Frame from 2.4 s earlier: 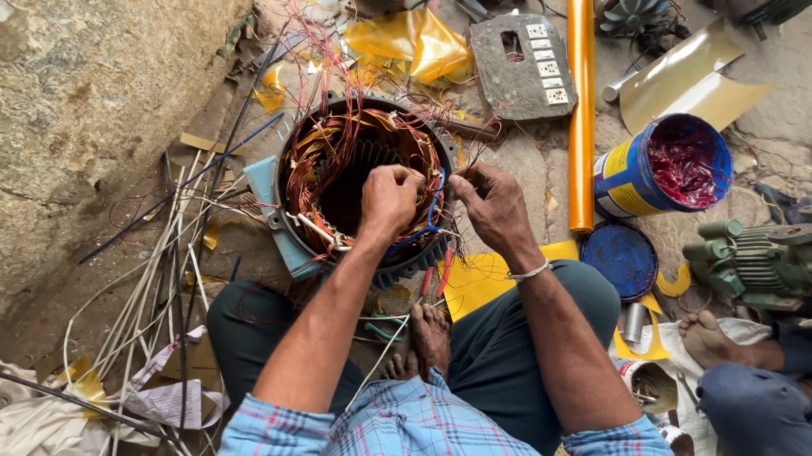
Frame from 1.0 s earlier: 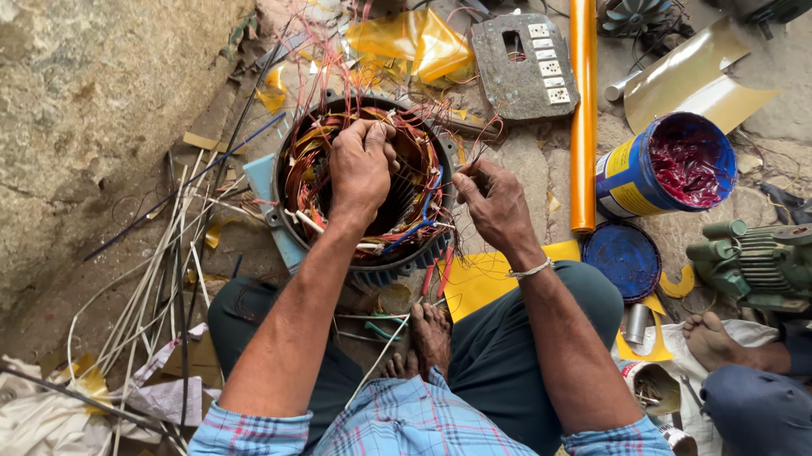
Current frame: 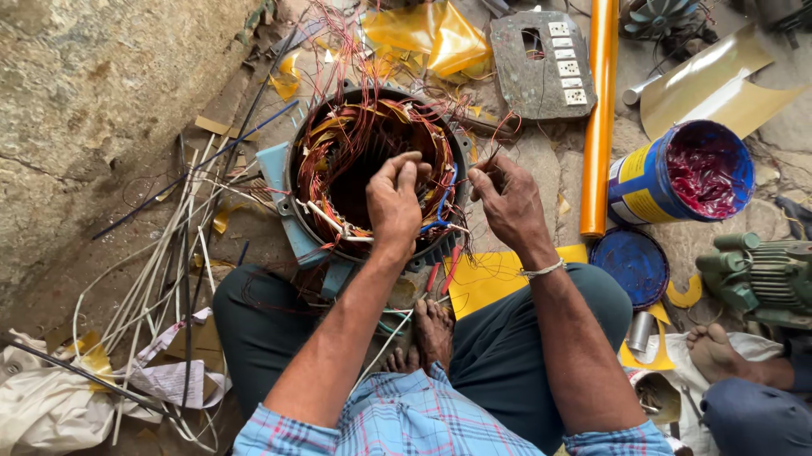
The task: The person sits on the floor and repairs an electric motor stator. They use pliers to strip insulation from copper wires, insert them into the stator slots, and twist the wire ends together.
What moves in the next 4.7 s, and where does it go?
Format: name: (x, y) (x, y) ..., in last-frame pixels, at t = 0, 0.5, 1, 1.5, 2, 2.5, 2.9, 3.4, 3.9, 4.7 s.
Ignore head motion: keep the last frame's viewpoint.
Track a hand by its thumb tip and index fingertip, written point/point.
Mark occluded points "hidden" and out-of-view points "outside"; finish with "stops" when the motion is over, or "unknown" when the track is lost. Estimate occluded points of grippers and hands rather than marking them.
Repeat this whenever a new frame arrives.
copper wire lead with curled end: (487, 162) (492, 159) (496, 169) (497, 166) (498, 167) (496, 168) (494, 166) (497, 168) (499, 181) (491, 184)
left hand: (415, 161)/(415, 149) (291, 33)/(288, 24) (427, 191)/(419, 177) (431, 180)/(432, 182) (421, 173)/(413, 172) (411, 189)/(416, 192) (412, 206)/(414, 206) (424, 198)/(427, 196) (432, 187)/(433, 186) (438, 186)/(419, 186)
right hand: (472, 170)/(476, 177) (476, 172)/(477, 180) (476, 178)/(483, 188) (478, 178)/(484, 187) (478, 175)/(482, 183) (475, 176)/(480, 187) (474, 178)/(480, 187) (475, 179)/(482, 189) (476, 188)/(483, 204) (469, 194)/(478, 213)

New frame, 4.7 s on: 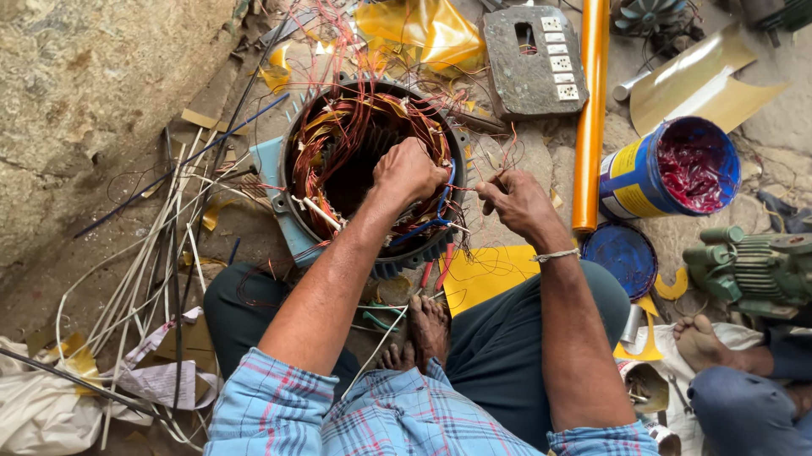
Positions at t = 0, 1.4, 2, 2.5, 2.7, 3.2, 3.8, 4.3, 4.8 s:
copper wire lead with curled end: (499, 175) (476, 174) stops
left hand: (445, 178)/(425, 178) (431, 154)/(433, 170) (441, 165)/(442, 177) (447, 184)/(441, 187) (463, 200)/(463, 189) (453, 185)/(438, 166) (430, 144)/(445, 158) (464, 204)/(461, 200) (453, 182)/(459, 182)
right hand: (476, 185)/(485, 204) (464, 186)/(471, 194) (461, 189)/(470, 200) (458, 192)/(466, 205) (455, 190)/(465, 201) stops

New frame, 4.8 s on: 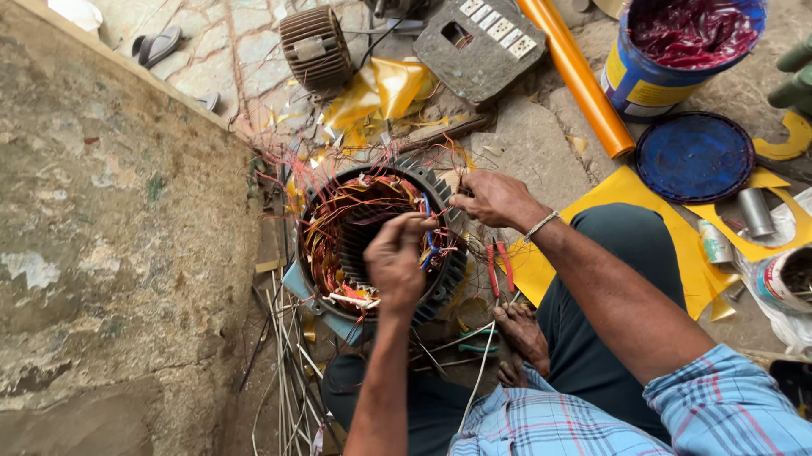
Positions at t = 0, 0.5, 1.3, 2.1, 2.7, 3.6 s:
copper wire lead with curled end: (461, 182) (459, 185) (462, 189) (454, 184) (450, 180) (434, 192)
long twisted copper wire lead: hidden hidden (416, 196) (415, 230) (384, 327) (373, 371)
left hand: (415, 220)/(424, 213) (257, 265)/(294, 229) (424, 203)/(425, 187) (404, 237)/(404, 252) (377, 378)/(377, 361) (362, 420)/(371, 404)
right hand: (451, 202)/(466, 201) (451, 203)/(467, 201) (453, 206)/(472, 211) (450, 200)/(466, 199) (445, 192)/(461, 203) (428, 212)/(423, 201)

